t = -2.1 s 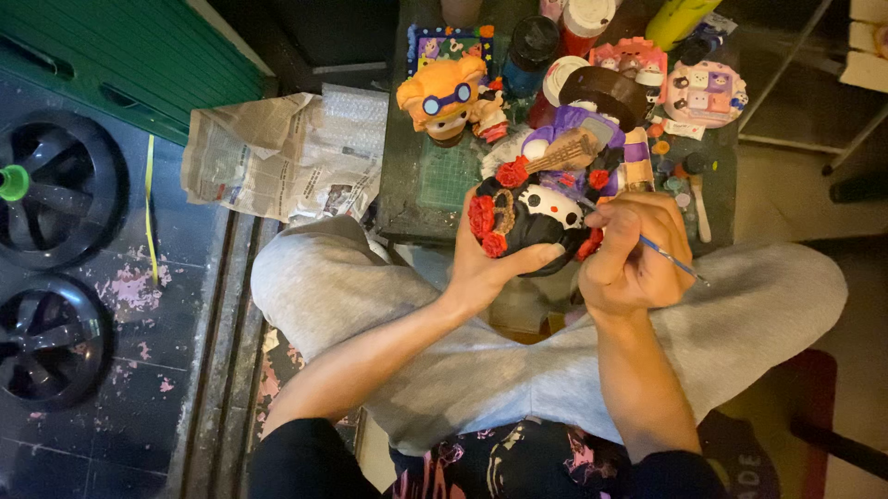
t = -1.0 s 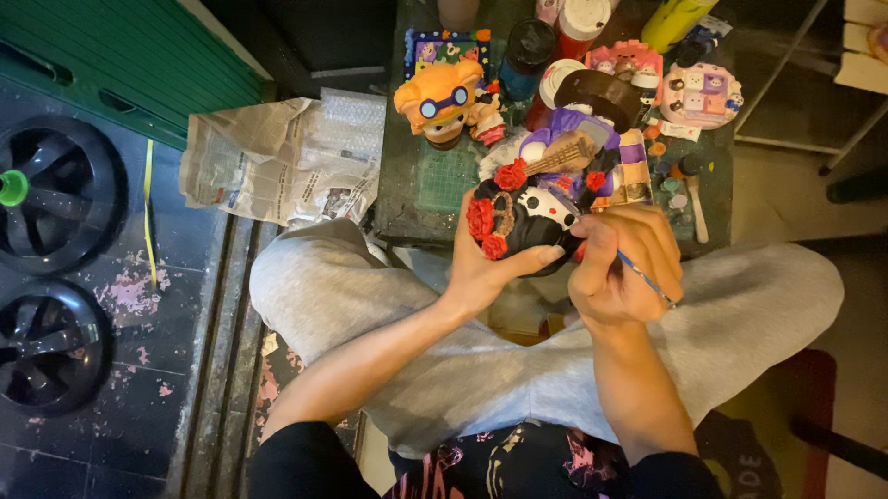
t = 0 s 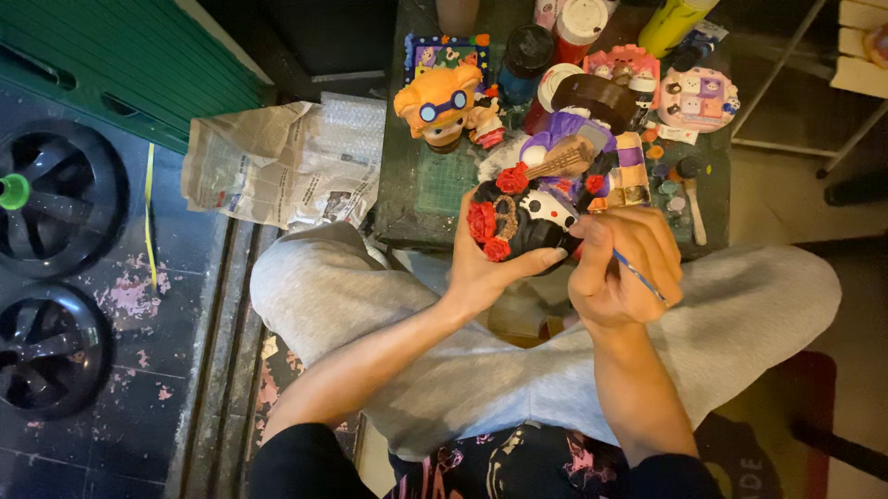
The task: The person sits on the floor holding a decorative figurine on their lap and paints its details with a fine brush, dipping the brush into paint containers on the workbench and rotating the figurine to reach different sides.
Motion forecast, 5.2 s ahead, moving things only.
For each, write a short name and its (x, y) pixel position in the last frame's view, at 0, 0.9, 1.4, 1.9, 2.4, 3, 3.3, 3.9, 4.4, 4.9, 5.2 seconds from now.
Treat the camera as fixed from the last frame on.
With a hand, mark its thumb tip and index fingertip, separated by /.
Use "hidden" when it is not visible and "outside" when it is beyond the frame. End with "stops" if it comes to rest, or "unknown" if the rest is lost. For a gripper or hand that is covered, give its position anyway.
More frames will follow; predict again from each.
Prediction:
black-haired figurine in purple dress: (554, 180) (554, 180) (553, 178) (553, 180) (555, 179) (605, 224) (603, 244) (605, 262) (621, 289) (623, 294) (608, 290)
thin blue paintbrush: (622, 259) (621, 257) (621, 256) (619, 253) (703, 270) (756, 163) (734, 177) (755, 244) (793, 360) (759, 382) (738, 354)
left hand: (553, 254)/(509, 186) (554, 253)/(509, 184) (554, 252)/(510, 184) (555, 253)/(508, 182) (558, 254)/(508, 180) (544, 296)/(540, 218) (521, 277)/(550, 246) (525, 255)/(564, 284) (515, 235)/(509, 173) (494, 289)/(540, 187) (518, 304)/(564, 193)
right hand: (603, 211)/(590, 217) (605, 206)/(591, 214) (604, 205)/(590, 216) (599, 206)/(588, 215) (713, 247)/(681, 258) (794, 189)/(760, 165) (769, 194)/(730, 176) (786, 303)/(771, 256) (809, 463)/(789, 400) (797, 468)/(765, 405) (784, 429)/(753, 368)

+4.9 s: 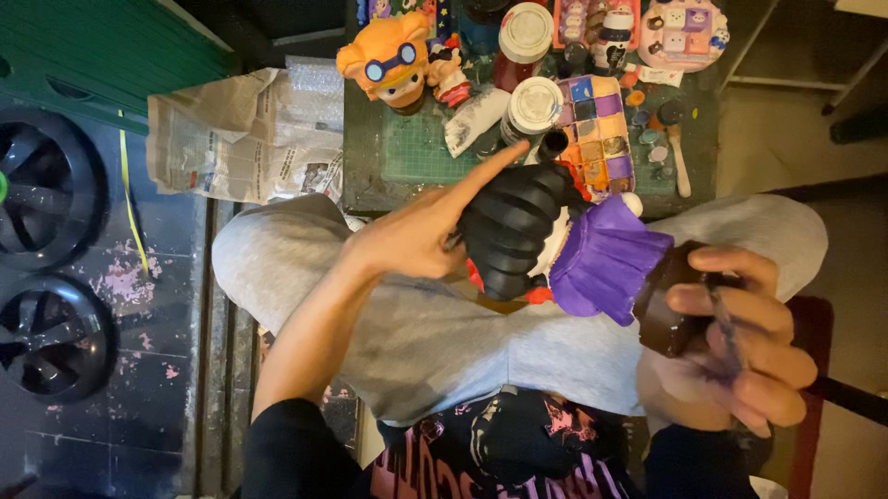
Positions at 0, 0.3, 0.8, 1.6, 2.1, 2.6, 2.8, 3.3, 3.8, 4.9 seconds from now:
black-haired figurine in purple dress: (594, 255) (575, 253) (573, 240) (531, 156) (534, 162) (534, 169) (538, 175) (537, 161) (537, 164) (535, 151)
thin blue paintbrush: (730, 340) (707, 312) (684, 253) (618, 324) (604, 310) (612, 317) (626, 322) (618, 309) (634, 307) (619, 279)
left hand: (466, 256)/(508, 145) (485, 272)/(531, 150) (495, 280)/(531, 167) (475, 239)/(446, 127) (476, 250)/(446, 131) (475, 254)/(444, 132) (481, 256)/(448, 139) (480, 248)/(446, 132) (486, 249)/(445, 135) (490, 233)/(449, 126)
right hand: (762, 424)/(735, 362) (750, 387)/(721, 326) (762, 349)/(713, 275) (614, 325)/(607, 294) (603, 307)/(592, 282) (610, 310)/(602, 289) (620, 314)/(610, 292) (616, 302)/(603, 279) (628, 288)/(610, 273) (605, 251)/(598, 247)

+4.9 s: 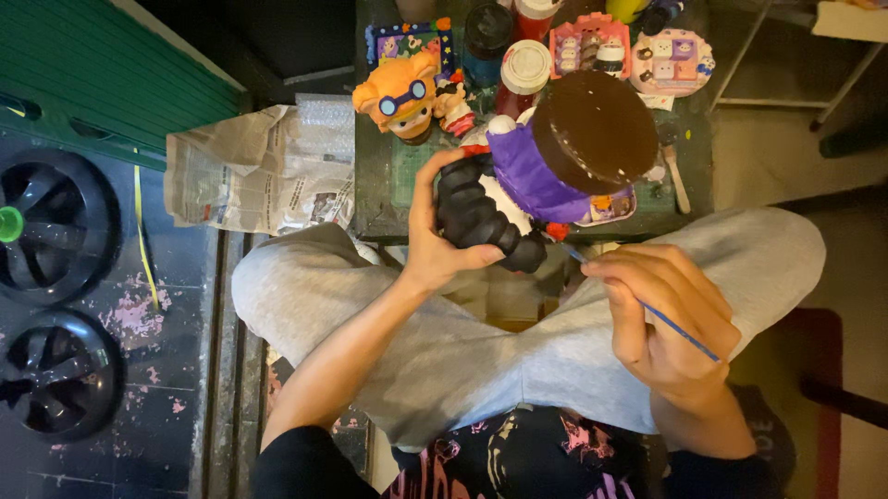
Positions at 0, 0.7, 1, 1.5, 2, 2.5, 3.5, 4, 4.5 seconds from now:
black-haired figurine in purple dress: (538, 175) (529, 172) (528, 177) (522, 194) (518, 191) (520, 191) (517, 171) stops
thin blue paintbrush: (629, 292) (637, 282) (645, 282) (650, 295) (649, 297) (642, 300) (610, 305) (618, 306) (618, 302)
left hand: (499, 253)/(456, 154) (485, 254)/(446, 151) (487, 261)/(446, 154) (479, 274)/(439, 163) (474, 274)/(436, 161) (476, 271)/(438, 160) (472, 258)/(440, 150) stops
right hand: (613, 265)/(605, 262) (624, 257)/(611, 252) (630, 257)/(618, 255) (628, 265)/(616, 264) (623, 267)/(612, 262) (623, 275)/(611, 267) (600, 288)/(590, 274) stops

